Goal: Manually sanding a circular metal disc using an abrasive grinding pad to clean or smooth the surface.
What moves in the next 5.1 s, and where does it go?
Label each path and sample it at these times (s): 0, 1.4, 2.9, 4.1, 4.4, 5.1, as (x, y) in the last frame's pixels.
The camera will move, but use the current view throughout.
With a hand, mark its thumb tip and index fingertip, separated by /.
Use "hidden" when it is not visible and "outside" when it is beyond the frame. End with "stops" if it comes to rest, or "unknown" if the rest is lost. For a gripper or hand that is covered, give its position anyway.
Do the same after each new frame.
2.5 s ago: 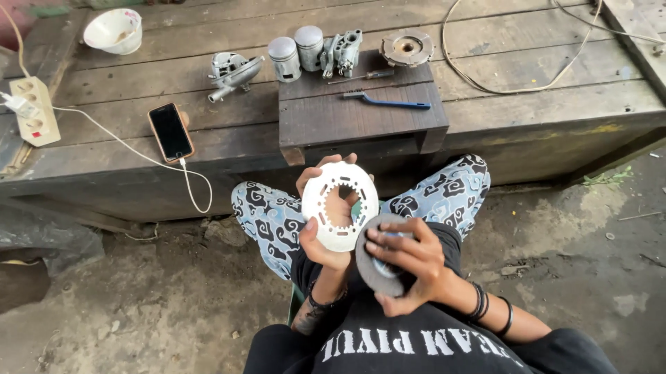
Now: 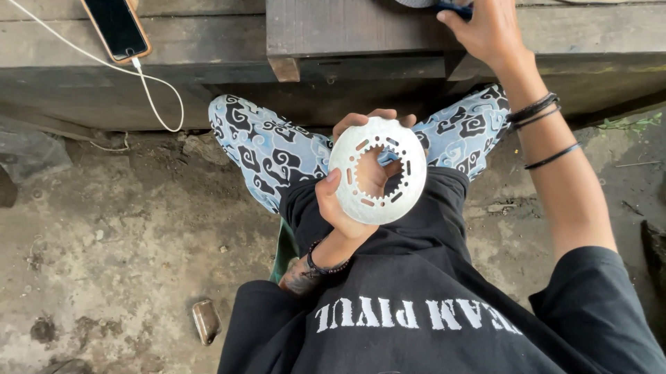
silver toothed metal disc: (378, 171) (348, 162) (365, 168) (362, 165) (367, 169) (359, 170)
gray abrasive disc with blue label: (418, 2) (418, 2) (418, 2) (443, 26) (459, 35) (409, 207)
blue-handled wire brush: (455, 7) (407, 208) (394, 243) (392, 18) stops
left hand: (342, 171)/(365, 126) (321, 196)/(330, 115) (321, 189)/(342, 121) (314, 174)/(337, 113) (320, 176)/(343, 115) (321, 186)/(334, 127)
right hand: (443, 12)/(464, 4) (443, 229)/(431, 213) (401, 234)/(389, 204) (416, 59)/(447, 22) (455, 54)/(471, 36) (393, 254)/(385, 207)

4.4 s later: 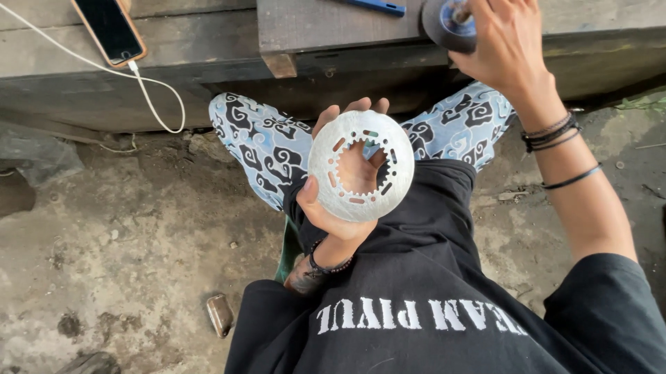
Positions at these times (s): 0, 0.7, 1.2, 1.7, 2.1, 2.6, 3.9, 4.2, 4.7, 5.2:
silver toothed metal disc: (361, 166) (352, 168) (350, 163) (354, 158) (372, 171) (403, 175) (370, 165) (371, 163) (365, 163) (362, 164)
gray abrasive disc with blue label: (456, 19) (401, 211) (397, 207) (462, 199) (454, 204) (506, 210) (420, 220) (433, 204) (431, 188) (414, 203)
left hand: (313, 175)/(334, 111) (314, 186)/(325, 124) (324, 201)/(320, 136) (331, 190)/(297, 125) (319, 159)/(368, 94) (368, 163)/(415, 130) (347, 180)/(352, 121) (346, 177)/(350, 118) (341, 183)/(343, 123) (341, 184)/(340, 126)
right hand: (456, 37)/(473, 17) (393, 251)/(384, 204) (393, 258)/(384, 212) (536, 183)/(424, 155) (509, 173)/(410, 173) (564, 194)/(449, 165) (406, 253)/(404, 207) (408, 236)/(408, 195) (404, 245)/(404, 196) (402, 249)/(398, 205)

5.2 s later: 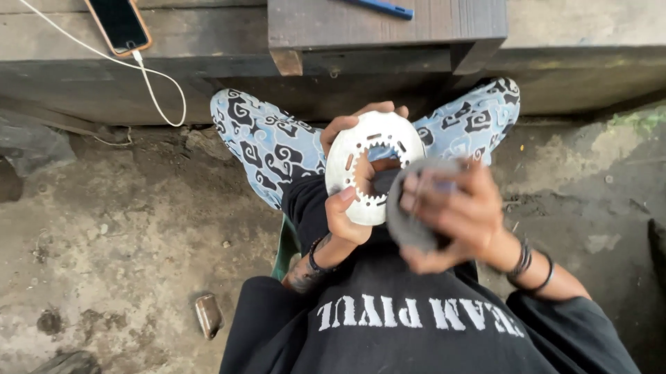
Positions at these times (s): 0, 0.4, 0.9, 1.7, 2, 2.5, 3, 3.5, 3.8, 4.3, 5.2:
silver toothed metal disc: (375, 167) (377, 169) (375, 165) (376, 171) (374, 161) (366, 166) (363, 166) (366, 163) (367, 161) (364, 155) (386, 107)
gray abrasive disc with blue label: (429, 206) (446, 183) (439, 196) (546, 132) (500, 169) (430, 184) (422, 188) (403, 209) (420, 172) (399, 210) (470, 145)
left hand: (353, 186)/(354, 130) (357, 188)/(358, 128) (333, 176)/(362, 123) (320, 173)/(365, 121) (311, 161)/(364, 102) (322, 176)/(340, 111) (317, 174)/(340, 117) (316, 169)/(343, 114) (318, 151)/(356, 105) (315, 138)/(352, 97) (360, 104)/(373, 108)
right hand: (407, 253)/(405, 210) (414, 243)/(415, 197) (409, 253)/(408, 206) (539, 166)/(543, 120) (500, 215)/(495, 147) (398, 239)/(396, 188) (397, 234)/(392, 190) (389, 248)/(380, 209) (395, 227)/(390, 183) (389, 245)/(382, 208) (527, 141)/(423, 103)

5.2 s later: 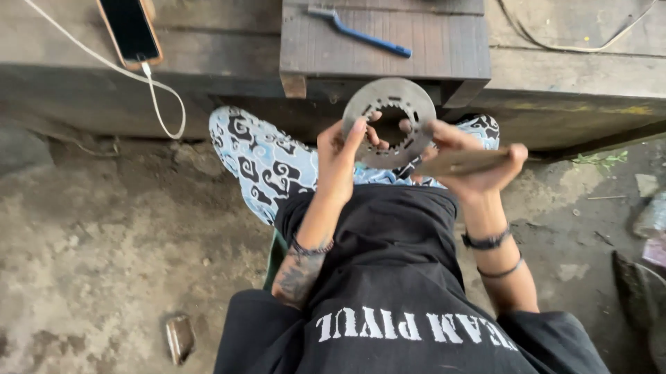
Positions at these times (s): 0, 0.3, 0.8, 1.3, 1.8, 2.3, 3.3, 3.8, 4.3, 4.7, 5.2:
silver toothed metal disc: (389, 123) (273, 119) (247, 114) (278, 109) (323, 96) (322, 94) (384, 20) stops
gray abrasive disc with blue label: (463, 162) (382, 77) outside (428, 17) (454, 28) stops
blue-handled wire brush: (360, 34) (360, 34) (360, 34) (360, 34) (360, 34) (360, 18) (445, 41) (429, 34) (422, 49) stops
left hand: (364, 119)/(375, 123) (239, 121)/(267, 124) (201, 126)/(231, 116) (262, 121)/(268, 137) (304, 92)/(302, 120) (299, 88)/(295, 99) (371, 18)/outside (369, 16)/outside (370, 9)/outside (368, 11)/outside (366, 15)/outside
right hand: (517, 158)/(424, 120) (417, 55)/(354, 47) (389, 18)/outside (404, 35)/outside (430, 46)/(433, 6) (369, 17)/(363, 0) (444, 37)/(436, 14) (429, 26)/outside (421, 33)/(408, 20) (414, 29)/(403, 14) (415, 33)/(402, 17)

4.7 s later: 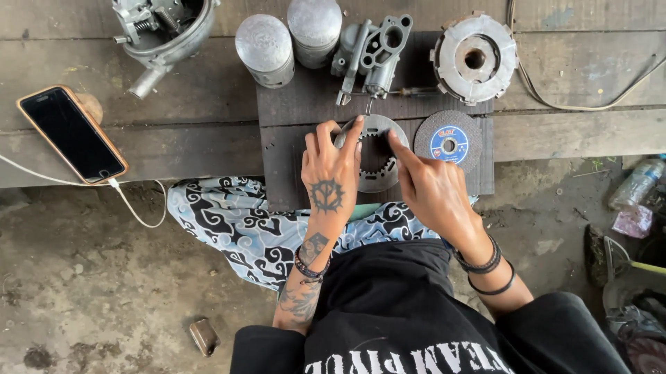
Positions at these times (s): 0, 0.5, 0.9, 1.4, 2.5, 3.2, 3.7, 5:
blue-handled wire brush: (414, 175) (413, 180) (410, 168) (410, 160) (423, 196) (417, 192) (445, 197) (429, 189)
left hand: (354, 140)/(357, 125) (351, 140)/(356, 124) (348, 141)/(356, 125) (346, 142)/(358, 124) (349, 140)/(358, 122) (352, 139)/(359, 120) (340, 136)/(355, 118) (345, 140)/(350, 118)
right hand: (405, 169)/(392, 142) (406, 175)/(391, 147) (402, 164)/(389, 136) (402, 157)/(387, 128) (413, 194)/(396, 163) (407, 190)/(389, 161) (424, 186)/(405, 175) (403, 193)/(382, 188)

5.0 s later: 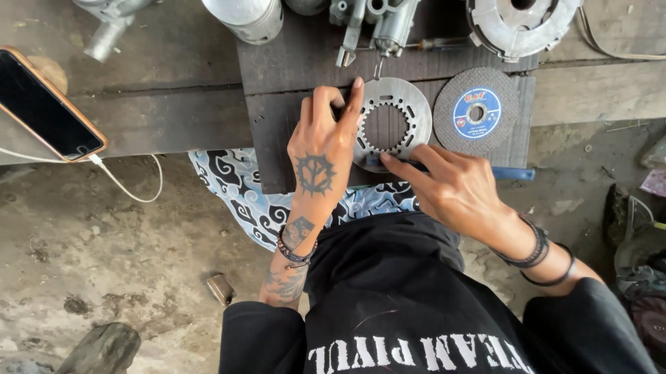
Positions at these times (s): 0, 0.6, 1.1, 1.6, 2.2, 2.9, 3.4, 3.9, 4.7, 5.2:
silver toothed metal disc: (386, 125) (387, 126) (390, 139) (390, 139) (390, 139) (381, 133) (382, 134) (387, 135) (386, 137) (403, 169)
blue-handled wire brush: (450, 168) (438, 168) (491, 192) (516, 172) (475, 138) (449, 125) (479, 133) (480, 133) (520, 160) (415, 82)
left hand: (352, 108)/(357, 82) (355, 109)/(359, 82) (473, 262)/(460, 202) outside/(641, 259) (392, 165)/(347, 107) (400, 161)/(351, 109) (400, 159)/(348, 107) (396, 163)/(351, 108) (409, 170)/(388, 129) (398, 185)/(403, 176)
right hand: (418, 174)/(393, 166) (413, 171)/(385, 161) (479, 211)/(428, 228) (410, 360)/(394, 365) (439, 126)/(417, 108) (419, 120)/(388, 105) (439, 125)/(409, 116) (434, 123)/(408, 110) (492, 149)/(463, 132) (380, 95)/(374, 93)

